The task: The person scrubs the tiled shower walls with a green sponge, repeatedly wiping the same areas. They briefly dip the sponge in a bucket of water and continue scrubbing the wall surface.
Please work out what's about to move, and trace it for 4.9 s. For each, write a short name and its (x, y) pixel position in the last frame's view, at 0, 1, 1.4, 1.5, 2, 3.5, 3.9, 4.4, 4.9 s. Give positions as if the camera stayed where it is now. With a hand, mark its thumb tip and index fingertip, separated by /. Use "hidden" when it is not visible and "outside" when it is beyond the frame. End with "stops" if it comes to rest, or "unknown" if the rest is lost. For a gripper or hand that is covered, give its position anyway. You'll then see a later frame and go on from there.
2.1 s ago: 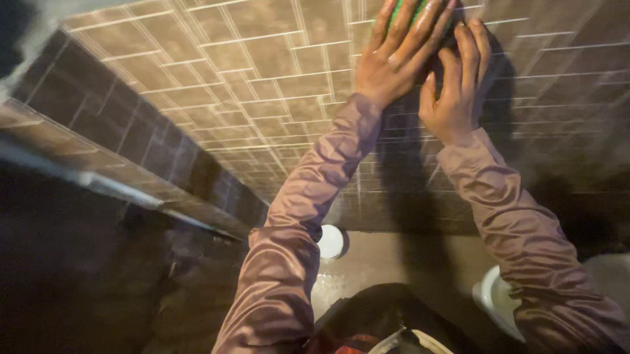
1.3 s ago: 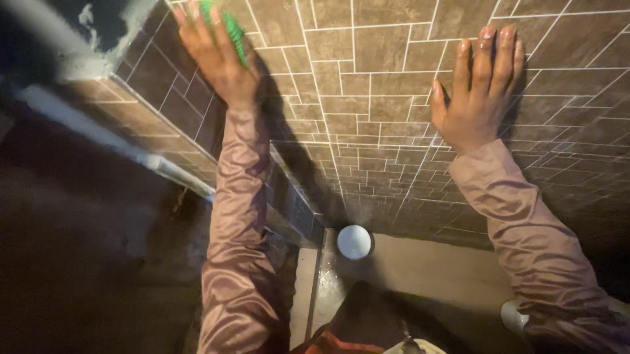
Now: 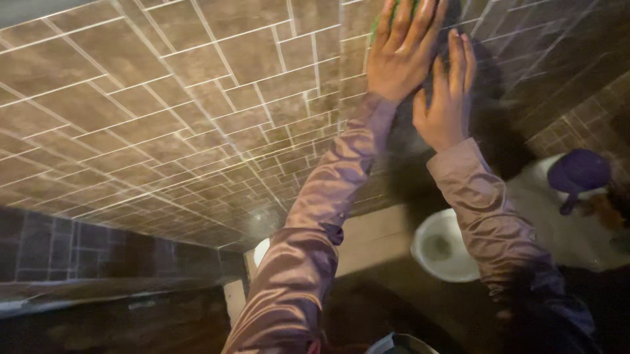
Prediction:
green sponge: (396, 24) (325, 49) (176, 91) (136, 104) (62, 159) (456, 76) (354, 95) (211, 124) (107, 169)
left hand: (432, 39)/outside (329, 75)/(343, 42) (196, 104)/(183, 79) (165, 110)/(141, 92) (86, 147)/(29, 147) (457, 100)/(483, 71) (349, 121)/(369, 95) (220, 144)/(227, 115) (134, 163)/(94, 157)
right hand: (423, 88)/(436, 56) (350, 109)/(356, 79) (263, 138)/(261, 98) (258, 138)/(258, 99) (258, 140)/(256, 100) (446, 136)/(465, 104) (345, 153)/(359, 120) (278, 163)/(275, 123) (280, 161)/(280, 121)

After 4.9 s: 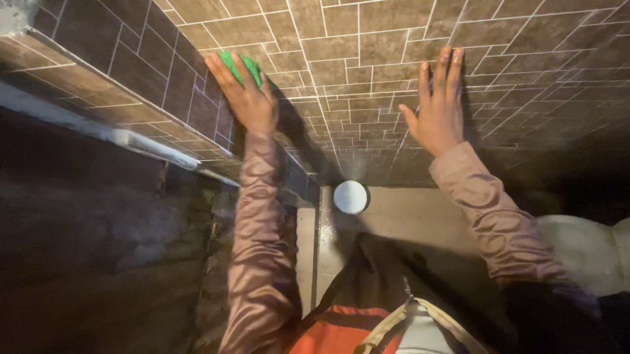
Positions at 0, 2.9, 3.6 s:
right hand: (401, 108)/(425, 62) outside outside

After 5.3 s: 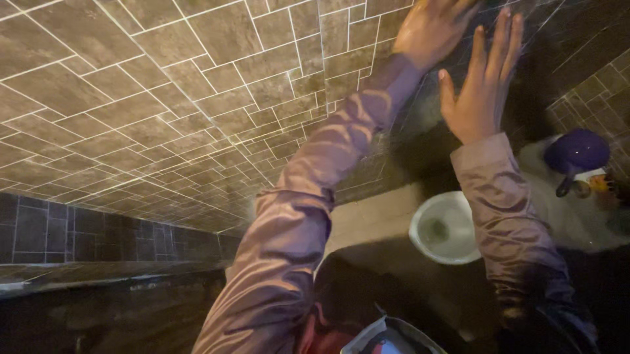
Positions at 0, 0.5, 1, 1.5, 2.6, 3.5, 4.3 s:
green sponge: hidden hidden (140, 52) outside (336, 53) hidden (174, 123)
right hand: (441, 79)/(476, 31) (339, 84)/(352, 41) (237, 104)/(226, 61) (229, 111)/(218, 69) (348, 108)/(351, 75) (386, 125)/(392, 107) (275, 150)/(272, 123)

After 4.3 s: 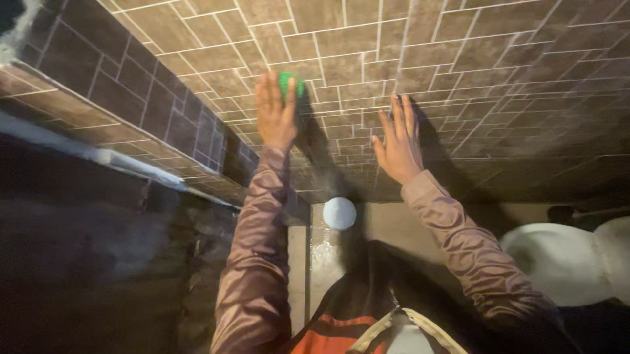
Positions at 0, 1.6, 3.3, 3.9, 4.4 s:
green sponge: (285, 88) (544, 119) hidden (99, 15) (232, 10)
left hand: (288, 103)/(293, 75) (543, 139)/(576, 114) unknown
right hand: (374, 137)/(381, 110) (539, 167)/(567, 142) (412, 17)/outside (344, 31)/outside (355, 43)/outside

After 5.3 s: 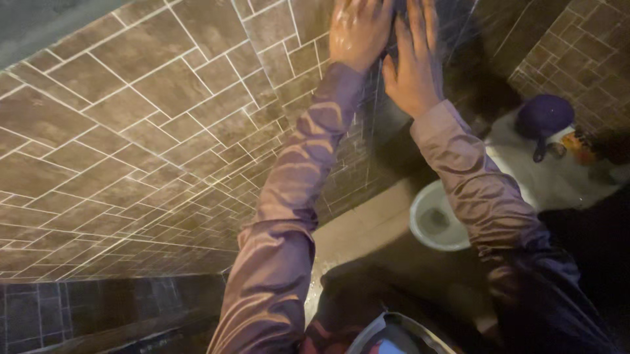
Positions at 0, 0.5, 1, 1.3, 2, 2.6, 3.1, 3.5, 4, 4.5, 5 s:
green sponge: (256, 61) (348, 33) (178, 102) (64, 156) (99, 190) (281, 90) (384, 57) (335, 107) (211, 165) (109, 232) (167, 235)
left hand: (386, 17)/outside (342, 65)/(352, 37) (191, 114)/(182, 84) (84, 164)/(53, 146) (130, 178)/(82, 183) (293, 102)/(287, 81) (389, 79)/(397, 44) (340, 124)/(348, 96) (223, 178)/(221, 153) (125, 235)/(90, 222) (144, 245)/(140, 218)
right hand: (390, 59)/(399, 22) (345, 100)/(347, 69) (249, 131)/(234, 99) (207, 154)/(188, 121) (235, 154)/(221, 126) (316, 123)/(312, 91) (386, 114)/(392, 86) (351, 140)/(353, 112) (252, 180)/(241, 153) (209, 212)/(194, 188) (187, 243)/(182, 221)

